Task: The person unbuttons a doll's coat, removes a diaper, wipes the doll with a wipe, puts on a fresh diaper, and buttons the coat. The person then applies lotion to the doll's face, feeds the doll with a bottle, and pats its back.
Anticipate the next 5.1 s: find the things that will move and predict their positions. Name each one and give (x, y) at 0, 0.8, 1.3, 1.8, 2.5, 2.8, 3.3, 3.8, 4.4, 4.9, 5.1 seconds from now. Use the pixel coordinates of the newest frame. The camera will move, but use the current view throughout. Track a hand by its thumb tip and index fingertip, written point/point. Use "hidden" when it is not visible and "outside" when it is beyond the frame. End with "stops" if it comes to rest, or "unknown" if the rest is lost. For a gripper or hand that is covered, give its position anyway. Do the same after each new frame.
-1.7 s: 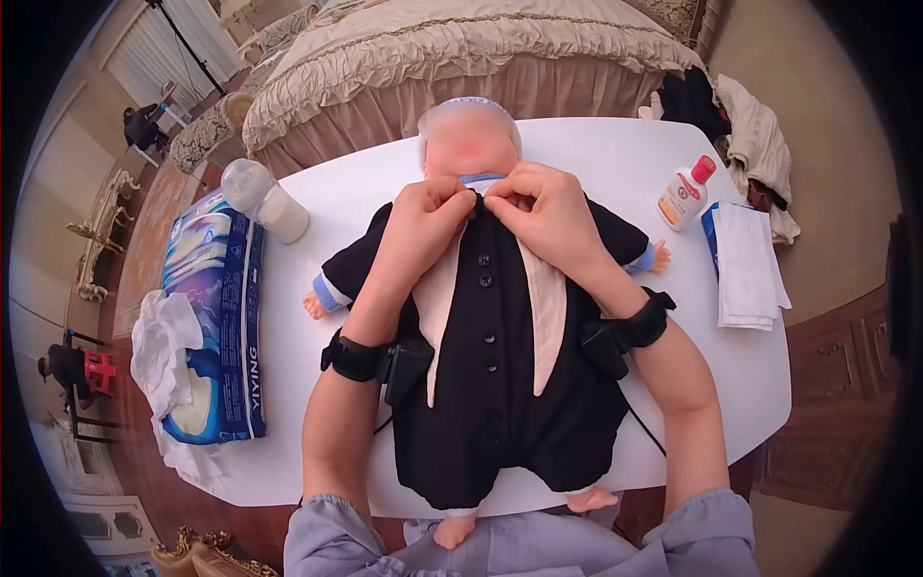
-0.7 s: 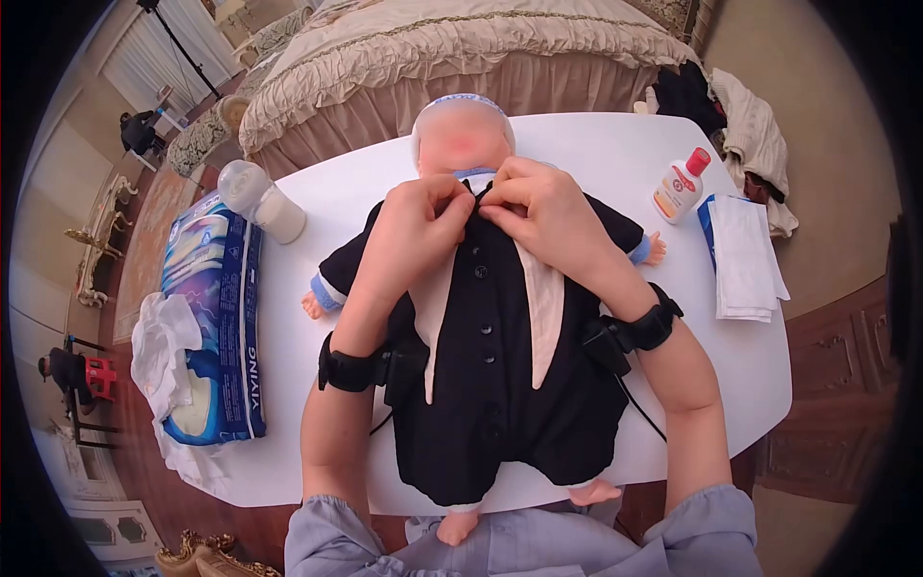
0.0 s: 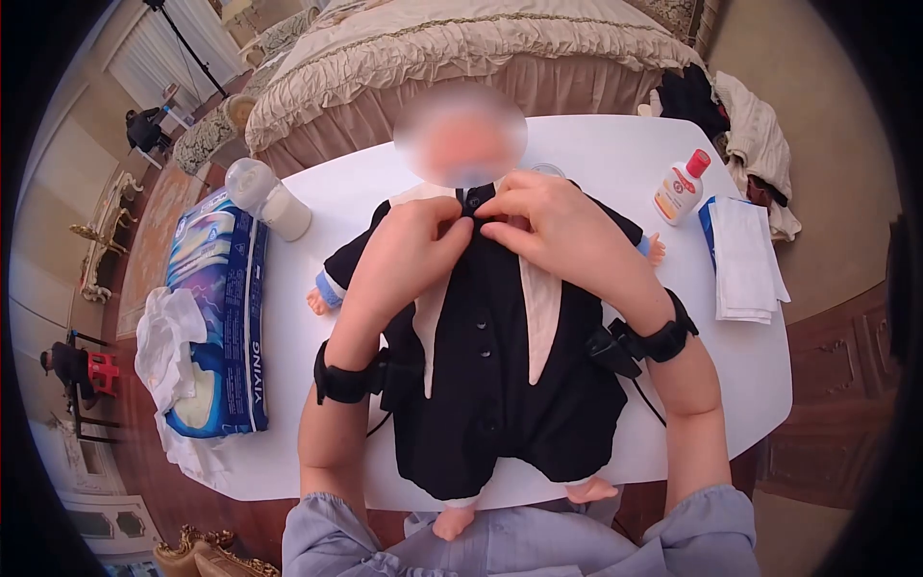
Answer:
black coat with cream lapels: (482, 313) (483, 314) (482, 313) (481, 315) (496, 316) (495, 315) (497, 316) (500, 316) (498, 324) stops
left hand: (471, 222)/(439, 242) (482, 264)/(453, 270) (463, 242)/(462, 261) (472, 258)/(446, 280) (496, 260)/(481, 279) (478, 263)/(463, 289) (474, 259)/(437, 290) (499, 315)/(474, 322) (491, 314)/(488, 329) (486, 313)/(484, 328) (477, 303)/(472, 319)
right hand: (491, 229)/(491, 218) (490, 248)/(489, 243) (488, 248)/(486, 239) (508, 247)/(501, 238) (516, 273)/(518, 258) (514, 273)/(513, 271) (522, 271)/(527, 262) (522, 328)/(533, 310) (518, 330)/(522, 321) stops

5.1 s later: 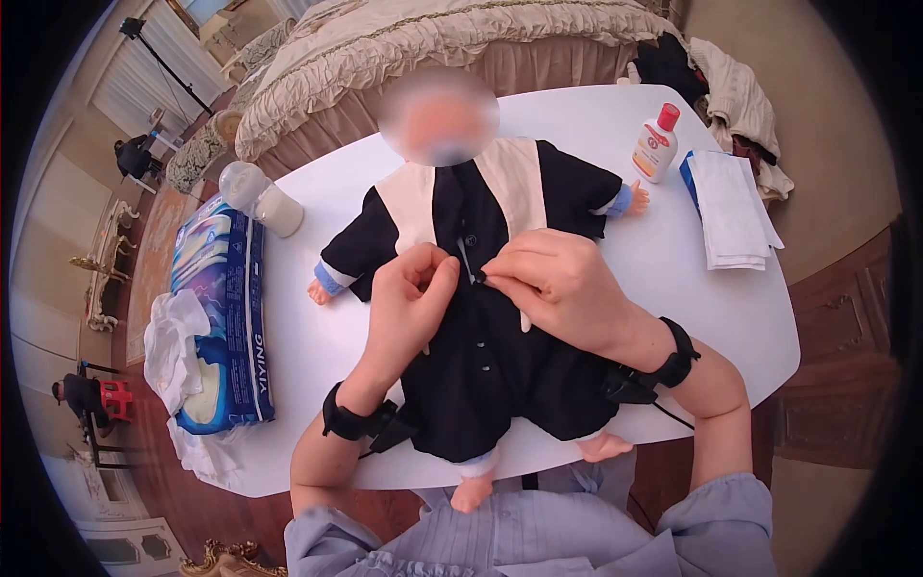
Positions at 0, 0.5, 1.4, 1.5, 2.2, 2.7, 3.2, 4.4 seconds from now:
black coat with cream lapels: (477, 286) (474, 283) (472, 281) (471, 282) (472, 282) (471, 282) (469, 281) (480, 312)
left hand: (457, 263)/(455, 281) (503, 326)/(468, 329) (469, 316)/(462, 323) (471, 316)/(464, 323) (464, 317)/(454, 321) (473, 331)/(455, 316) (458, 312)/(455, 313) (482, 361)/(456, 357)
right hand: (497, 281)/(498, 270) (502, 297)/(504, 286) (500, 323)/(501, 304) (499, 321)/(497, 299) (501, 324)/(496, 303) (502, 321)/(499, 308) (494, 316)/(491, 303) (520, 377)/(501, 371)

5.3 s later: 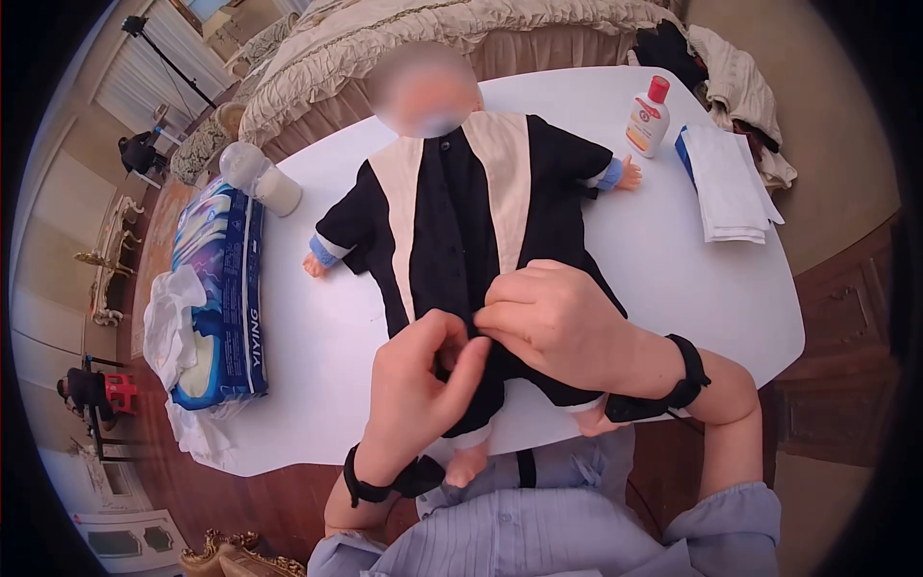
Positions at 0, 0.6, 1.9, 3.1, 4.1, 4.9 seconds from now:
black coat with cream lapels: (469, 267) (460, 266) (465, 272) (471, 274) (359, 330) (359, 330)
white patterned diaper: hidden hidden hidden (443, 304) (463, 270) (481, 246)
left hand: (472, 341)/(462, 340) (453, 320)/(459, 337) (453, 359)/(449, 357) (363, 348)/(372, 347) (405, 221)/(387, 226) (421, 203)/(415, 192)
right hand: (492, 338)/(489, 324) (487, 327)/(481, 318) (496, 365)/(481, 340) (517, 313)/(515, 304) (439, 243)/(432, 222) (535, 155)/(550, 157)

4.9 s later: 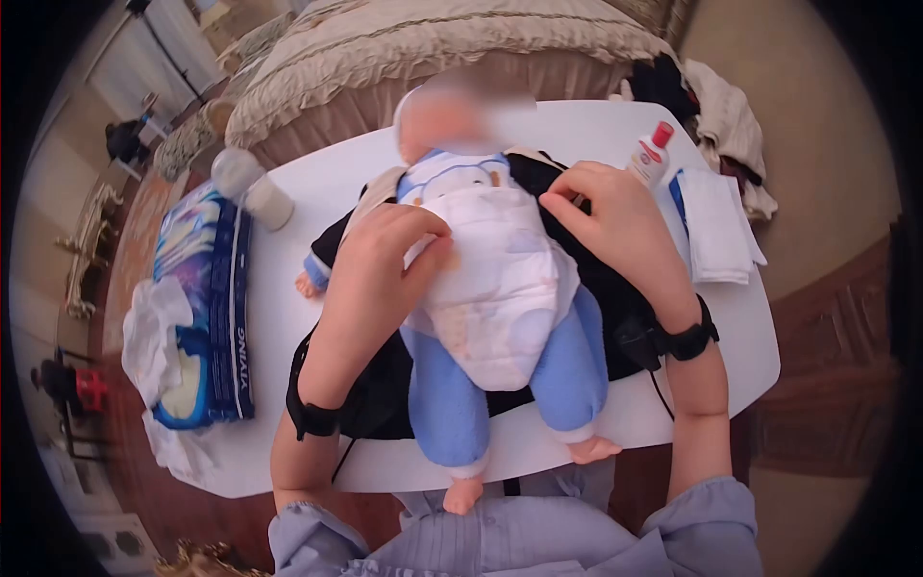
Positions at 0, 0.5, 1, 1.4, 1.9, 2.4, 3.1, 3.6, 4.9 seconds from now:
baby doll in blue outfit: (483, 263) (483, 263) (483, 263) (483, 263) (478, 278) (471, 286) (478, 274) (468, 274) (485, 271)
white patterned diaper: (495, 288) (493, 291) (485, 290) (491, 290) (499, 416) (554, 481) (566, 483) (580, 473) (281, 430)
left hand: (438, 241)/(433, 230) (468, 250)/(466, 215) (470, 250)/(461, 189) (462, 254)/(450, 224) (517, 484)/(521, 463) (528, 515)/(537, 495) (549, 486)/(568, 465) (540, 505)/(554, 489) (138, 439)/(113, 411)
right hand: (554, 201)/(565, 203) (526, 240)/(542, 230) (586, 219)/(590, 219) (585, 382)/(560, 368) (604, 463)/(614, 443) (474, 462)/(471, 455) (485, 485)/(451, 459) (479, 471)/(418, 449) (550, 480)/(499, 460)

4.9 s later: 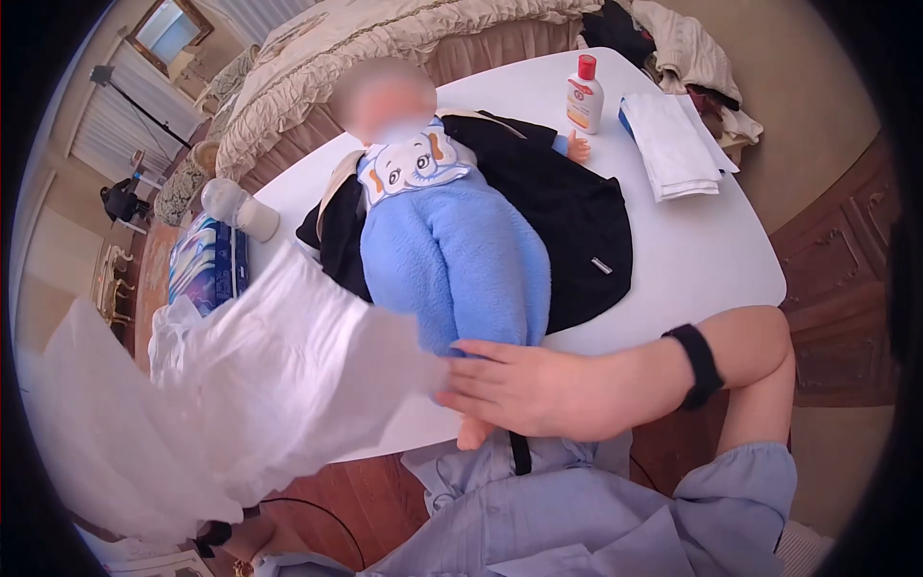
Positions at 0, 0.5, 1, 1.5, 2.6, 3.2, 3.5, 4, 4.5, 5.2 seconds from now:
baby doll in blue outfit: (438, 231) (441, 224) (441, 224) (441, 224) (441, 224) (441, 224) (441, 224) (441, 224) (439, 220) (430, 207)
white patterned diaper: (267, 389) (350, 312) (479, 110) (612, 32) (596, 68) stops
white wipe: (669, 144) (669, 144) (669, 144) (669, 144) (669, 144) (670, 143) (669, 144) (670, 132) (570, 247) (608, 180)
left hand: (145, 382)/(128, 367) (177, 300)/(149, 282) (218, 321)/(163, 286) (351, 285)/(321, 253) (338, 290)/(324, 263) (344, 291)/(328, 263) (373, 357)/(398, 328) (447, 392)/(484, 380) (490, 406)/(555, 372) (480, 398)/(539, 327)
right hand: (524, 421)/(461, 400) (428, 495)/(338, 378) (547, 98)/(531, 97) (620, 23)/(617, 26) (714, 186)/(694, 144) (721, 175)/(693, 151) (714, 175)/(693, 158) (712, 158)/(691, 131) (597, 275)/(574, 261) (624, 163)/(610, 159)

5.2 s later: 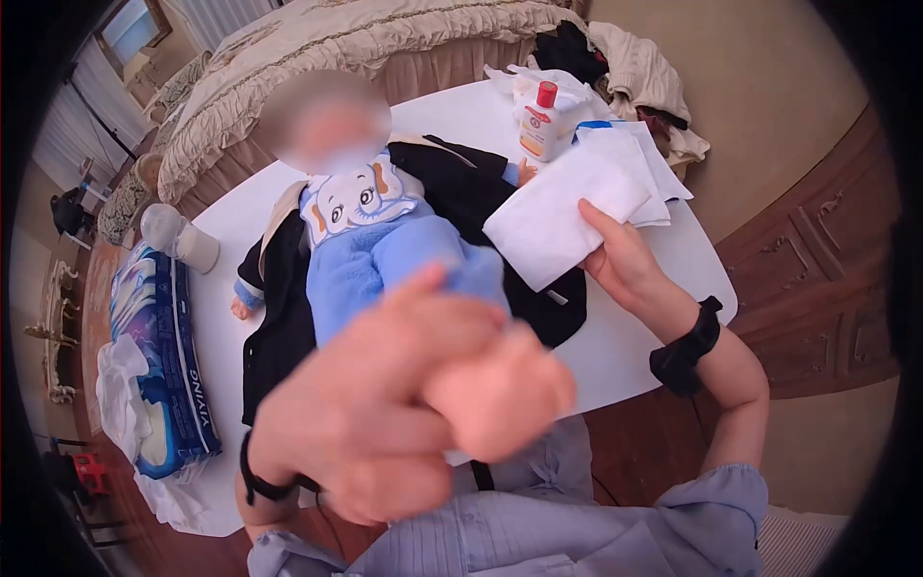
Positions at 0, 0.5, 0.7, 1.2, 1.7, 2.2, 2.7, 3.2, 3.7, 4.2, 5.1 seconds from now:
baby doll in blue outfit: (381, 252) (338, 238) (343, 242) (355, 248) (363, 240) (371, 248) (365, 249) (361, 241) (362, 248) (360, 261) (388, 251)
white wipe: (562, 213) (407, 323) (402, 306) (422, 318) (420, 324) (437, 345) (435, 350) (527, 232) (420, 303) (412, 307) (662, 22)
left hand: (453, 462)/(508, 391) (154, 242)/(239, 132) (141, 260)/(249, 147) (155, 295)/(270, 132) (210, 264)/(216, 245) (266, 287)/(260, 273) (249, 293)/(248, 284) (240, 272)/(228, 242) (278, 280)/(235, 225) (213, 321)/(300, 190) (431, 490)/(475, 449)
right hand: (582, 199)/(565, 193) (418, 307)/(369, 318) (411, 292)/(367, 299) (445, 301)/(408, 302) (440, 307)/(413, 308) (446, 321)/(421, 318) (453, 345)/(411, 327) (535, 333)/(531, 272) (445, 306)/(431, 301) (444, 306)/(424, 299) (685, 73)/(678, 35)

